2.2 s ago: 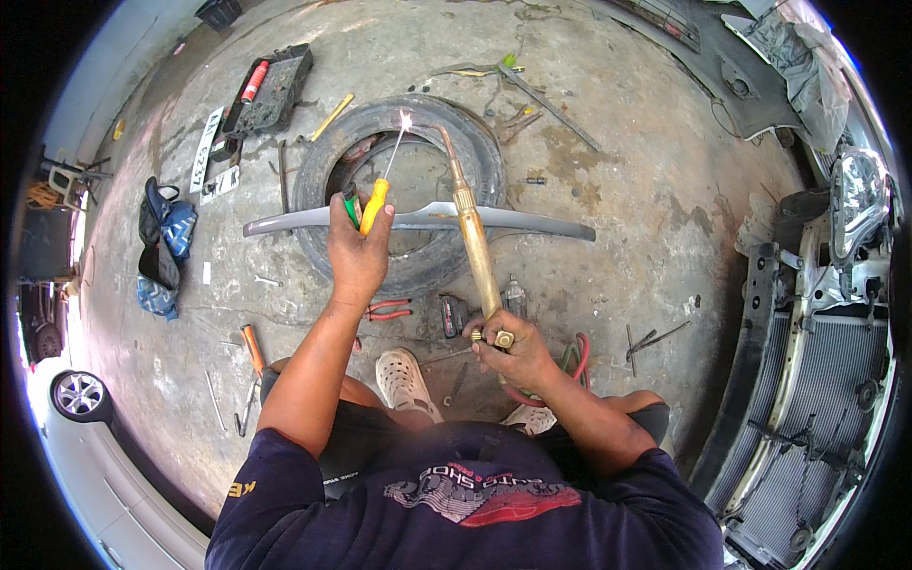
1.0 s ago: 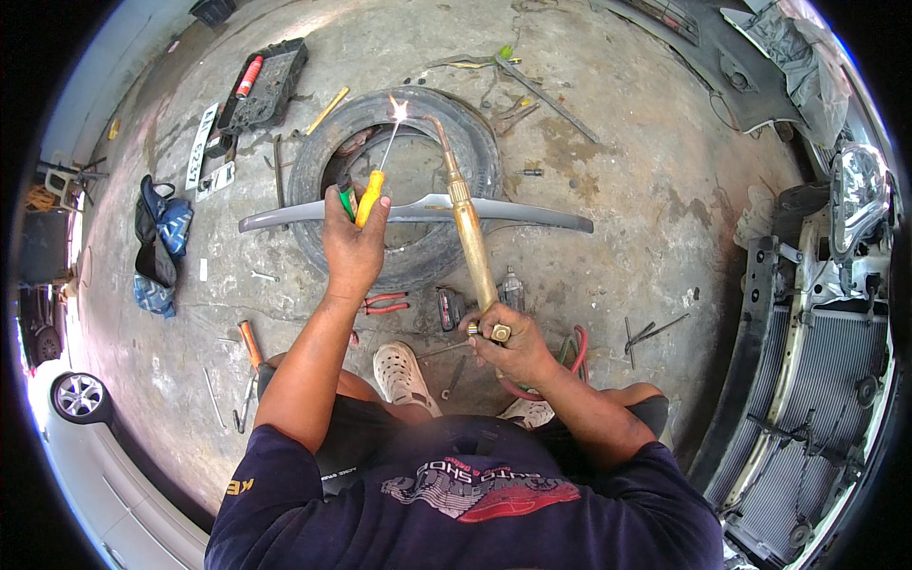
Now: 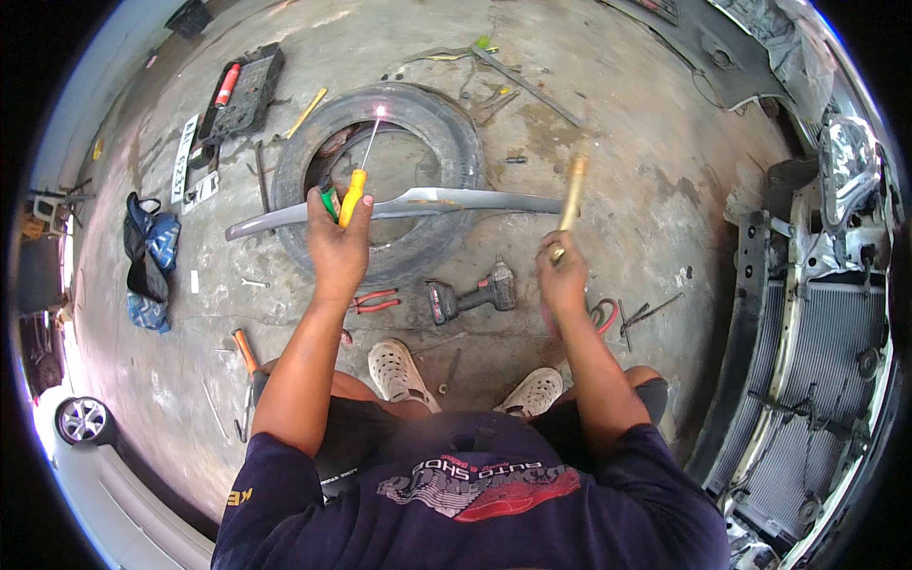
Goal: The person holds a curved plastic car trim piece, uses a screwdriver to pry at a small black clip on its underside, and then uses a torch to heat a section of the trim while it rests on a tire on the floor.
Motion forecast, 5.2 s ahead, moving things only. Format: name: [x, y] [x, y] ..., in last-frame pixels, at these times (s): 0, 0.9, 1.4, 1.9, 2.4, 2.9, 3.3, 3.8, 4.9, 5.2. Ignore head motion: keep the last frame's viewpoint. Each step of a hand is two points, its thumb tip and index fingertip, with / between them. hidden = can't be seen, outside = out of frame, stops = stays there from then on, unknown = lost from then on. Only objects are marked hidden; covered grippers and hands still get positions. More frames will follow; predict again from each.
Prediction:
yellow-handled screwdriver: [359, 174] [474, 256] [512, 242] [455, 234] [373, 219] [373, 217] [383, 220] [403, 219] [413, 237] [446, 247]
brass gas torch: [571, 202] [583, 276] [583, 276] [583, 276] [583, 276] [590, 266] [575, 259] [584, 260] [570, 260] [546, 252]
green lighter: [329, 202] [445, 269] [381, 210] [430, 242] [352, 246] [352, 244] [358, 246] [378, 244] [390, 258] [428, 264]
left hand: [366, 196]/[344, 198] [469, 280]/[454, 263] [398, 213]/[387, 200] [446, 242]/[440, 258] [384, 235]/[386, 242] [379, 236]/[381, 240] [390, 240]/[390, 241] [406, 240]/[406, 243] [422, 257]/[416, 266] [455, 262]/[451, 273]
right hand: [541, 257]/[545, 247] [476, 276]/[457, 279] [517, 263]/[521, 252] [464, 262]/[481, 249] [506, 279]/[512, 267] [559, 289]/[568, 289] [554, 286]/[555, 280] [552, 287]/[555, 278] [547, 294]/[553, 285] [463, 292]/[463, 258]

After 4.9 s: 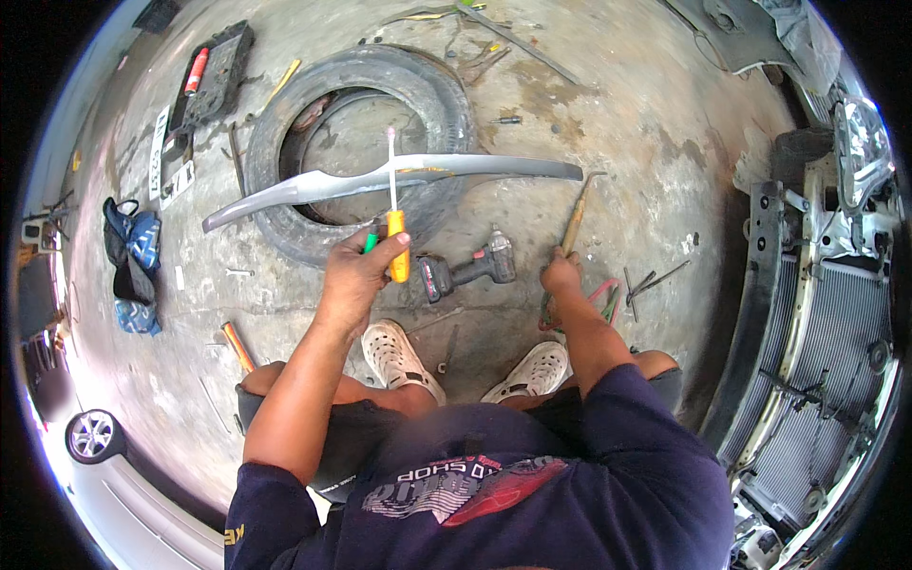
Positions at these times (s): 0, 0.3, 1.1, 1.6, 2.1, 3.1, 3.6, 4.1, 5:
yellow-handled screwdriver: [395, 214] [434, 222] [496, 198] stops
green lighter: [370, 241] [415, 243] [388, 239] stops
left hand: [406, 236]/[401, 247] [445, 239]/[442, 252] [411, 240]/[410, 245] stops
right hand: [547, 263]/[554, 253] [456, 271]/[455, 232] [505, 211]/[508, 202] stops

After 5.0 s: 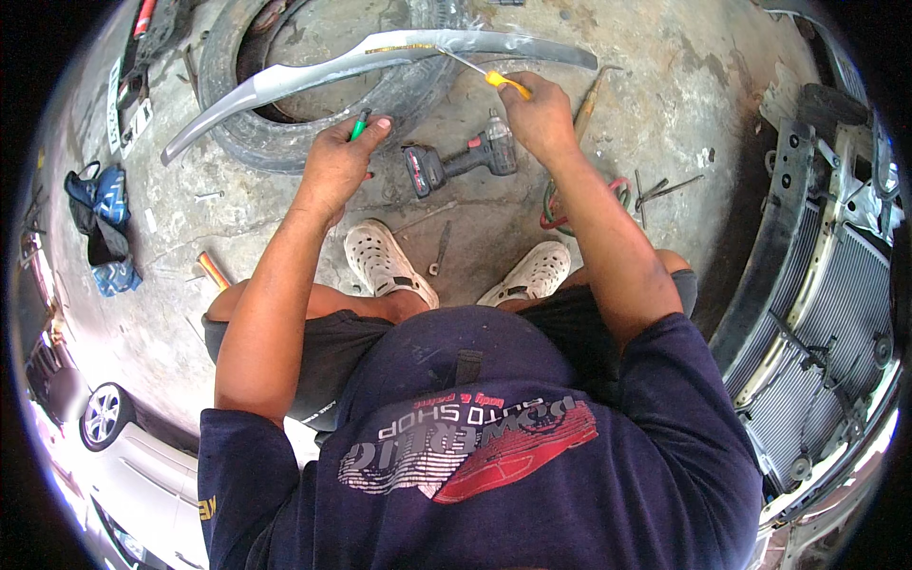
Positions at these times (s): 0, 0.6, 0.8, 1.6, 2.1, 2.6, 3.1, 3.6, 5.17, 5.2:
yellow-handled screwdriver: [490, 77] [490, 79] [490, 80] [491, 80] [492, 82] [491, 83] [490, 83] [491, 84] [522, 57] [526, 57]
green lighter: [358, 127] [358, 128] [360, 127] [358, 128] [360, 127] [359, 127] [359, 129] [358, 129] [295, 99] [292, 92]
left hand: [386, 122]/[387, 127] [389, 121]/[388, 127] [389, 123]/[387, 129] [386, 120]/[387, 128] [387, 121]/[386, 127] [389, 123]/[384, 131] [387, 124]/[387, 129] [388, 124]/[384, 130] [323, 103]/[297, 64] [315, 100]/[286, 57]
right hand: [504, 87]/[507, 80] [502, 90]/[505, 84] [501, 90]/[504, 86] [502, 91]/[504, 86] [502, 93]/[505, 89] [502, 95]/[504, 91] [501, 93]/[501, 91] [502, 95]/[503, 92] [532, 76]/[523, 74] [535, 76]/[527, 72]

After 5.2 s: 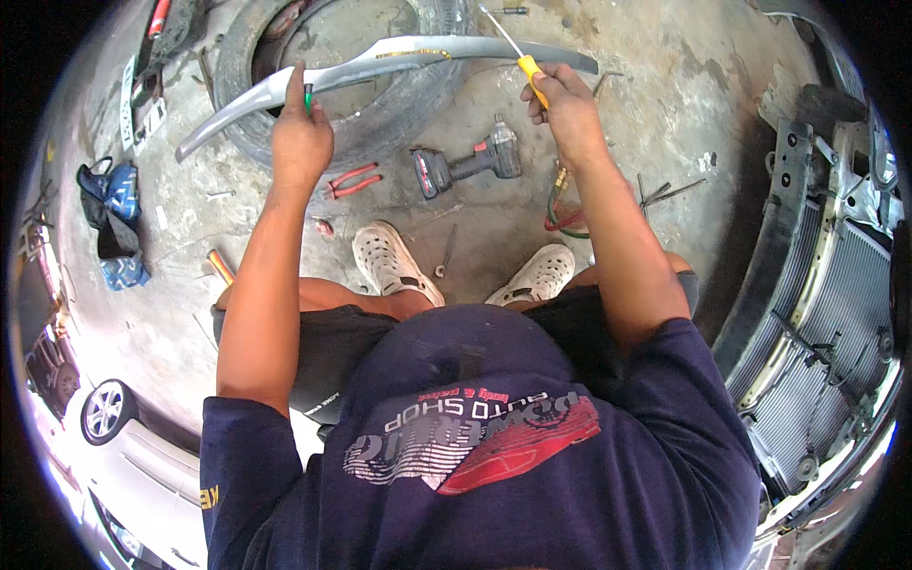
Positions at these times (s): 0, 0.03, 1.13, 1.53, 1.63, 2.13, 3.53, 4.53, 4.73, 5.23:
yellow-handled screwdriver: [524, 61] [527, 61] [714, 53] [716, 43] [714, 37] [704, 28] [595, 70] [581, 71] [577, 70] [585, 74]
green lighter: [308, 98] [305, 92] [233, 147] hidden hidden hidden [325, 213] stops
curved silver car trim piece: [370, 60] [371, 58] [370, 15] [440, 84] [452, 92] [452, 102] [423, 62] stops
left hand: [335, 104]/[310, 66] [327, 100]/[300, 59] [269, 150]/[271, 182] [325, 220]/[329, 254] [334, 225]/[337, 259] [356, 226]/[355, 258] [373, 226]/[395, 188] [369, 228]/[393, 193] [369, 229]/[394, 196] [368, 222]/[393, 186]
right hand: [533, 79]/[525, 78] [537, 79]/[529, 76] [689, 53]/[690, 43] [702, 41]/[690, 17] [700, 39]/[685, 10] [689, 30]/[675, 9] [616, 126]/[624, 87] [606, 122]/[605, 80] [603, 120]/[602, 82] [607, 127]/[612, 85]

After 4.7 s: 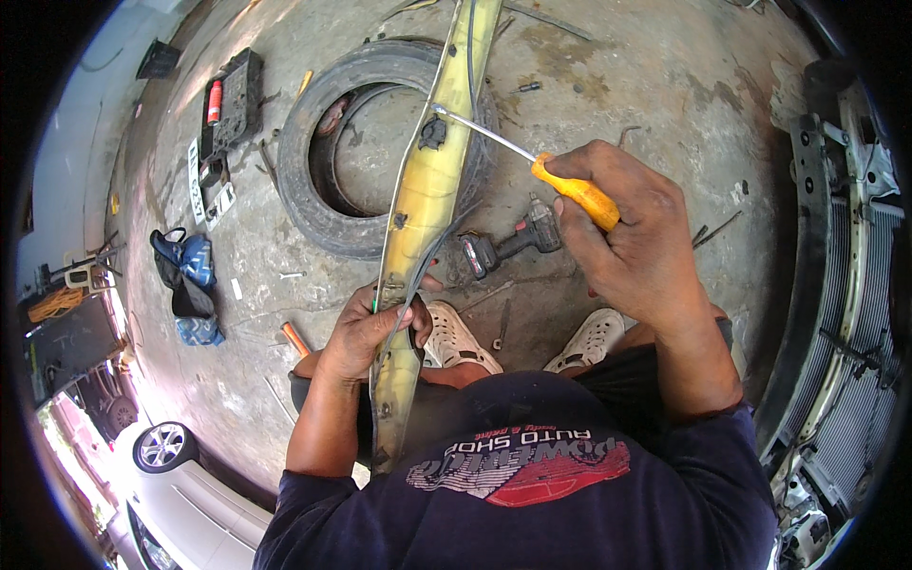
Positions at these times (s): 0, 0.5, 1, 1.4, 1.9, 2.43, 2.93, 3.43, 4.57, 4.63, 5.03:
yellow-handled screwdriver: [540, 165] [546, 167] [542, 164] [540, 163] [539, 164] [536, 166] [538, 169] [535, 169] [539, 168] [542, 167] [530, 195]
left hand: [411, 311]/[433, 283] [409, 306]/[432, 275] [411, 306]/[432, 279] [413, 300]/[433, 275] [413, 300]/[431, 276] [412, 303]/[432, 281] [413, 298]/[433, 275] [413, 303]/[433, 281] [419, 301]/[433, 279] [418, 297]/[434, 276] [408, 287]/[427, 264]
right hand: [572, 202]/[561, 169] [576, 207]/[568, 171] [570, 205]/[565, 168] [568, 203]/[566, 170] [567, 198]/[562, 171] [565, 197]/[557, 171] [566, 200]/[558, 174] [559, 207]/[568, 179] [572, 199]/[564, 178] [575, 196]/[566, 175] [563, 227]/[558, 198]

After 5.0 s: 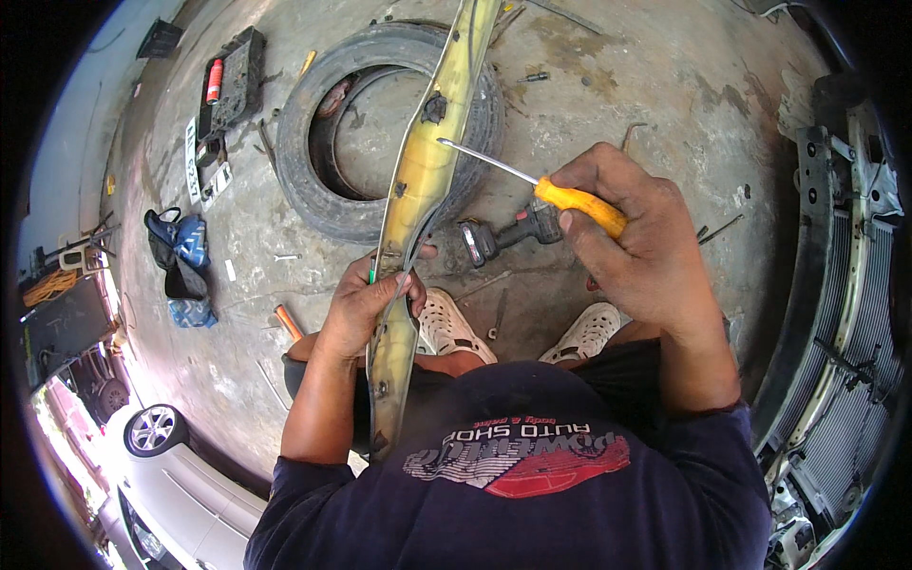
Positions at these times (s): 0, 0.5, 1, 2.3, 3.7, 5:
yellow-handled screwdriver: [542, 187] [534, 179] [523, 186] [525, 187] [522, 189] [518, 215]
right hand: [573, 221]/[570, 191] [563, 203]/[560, 183] [552, 213]/[545, 195] [547, 212]/[545, 192] [543, 216]/[541, 195] [542, 239]/[537, 219]

